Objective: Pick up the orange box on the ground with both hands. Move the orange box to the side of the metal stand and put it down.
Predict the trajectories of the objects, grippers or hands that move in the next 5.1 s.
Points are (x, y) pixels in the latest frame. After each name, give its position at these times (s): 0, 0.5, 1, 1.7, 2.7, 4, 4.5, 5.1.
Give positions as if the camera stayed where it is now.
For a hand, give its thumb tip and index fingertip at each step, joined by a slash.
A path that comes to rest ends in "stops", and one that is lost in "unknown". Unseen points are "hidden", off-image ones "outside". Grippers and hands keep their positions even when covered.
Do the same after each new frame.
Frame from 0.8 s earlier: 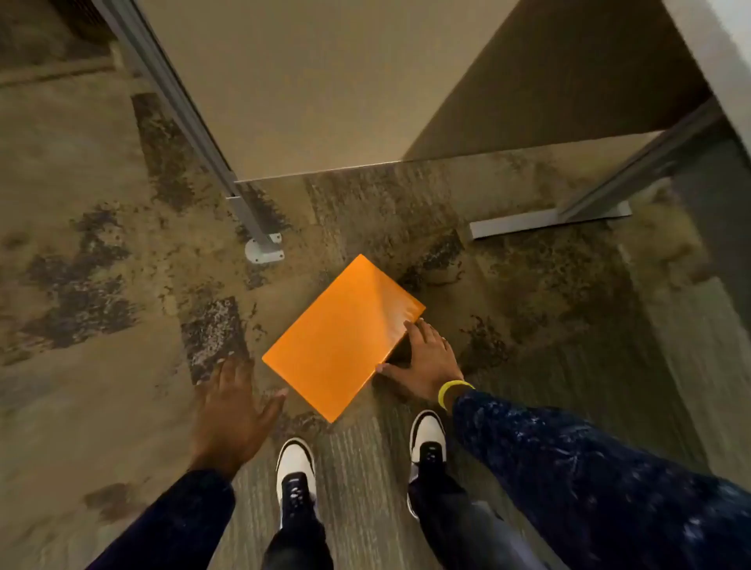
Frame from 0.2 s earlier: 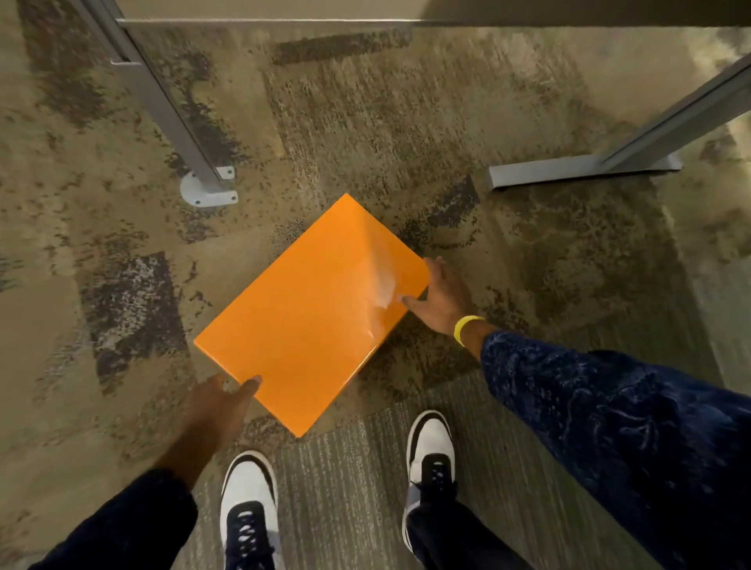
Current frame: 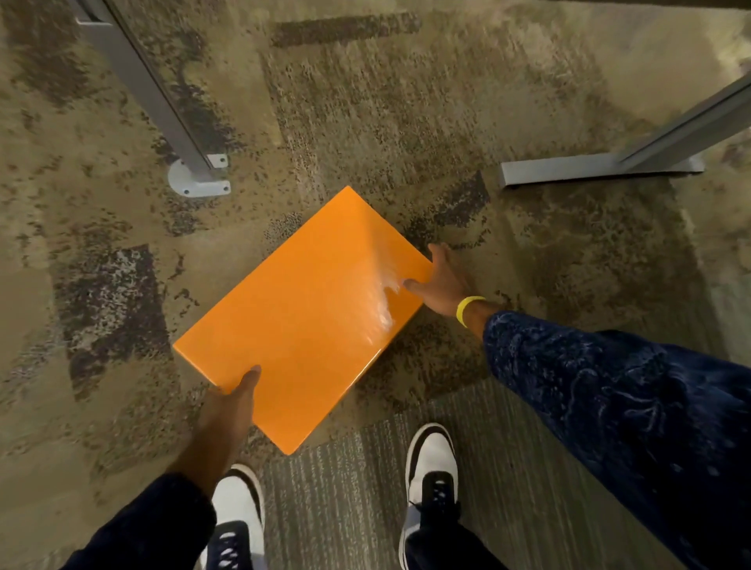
orange box: (307, 317) (311, 311) (366, 297) (492, 261) (534, 260) (554, 248) (568, 237) (582, 226)
left hand: (256, 367)/(242, 386) (256, 364)/(247, 381) (305, 348)/(292, 358) (438, 310)/(421, 286) (468, 294)/(459, 238) (484, 248)/(475, 212) unknown
right hand: (400, 281)/(432, 245) (385, 276)/(409, 252) (438, 278)/(460, 255) (536, 269)/(580, 252) (516, 317)/(561, 328) (522, 292)/(542, 306) unknown

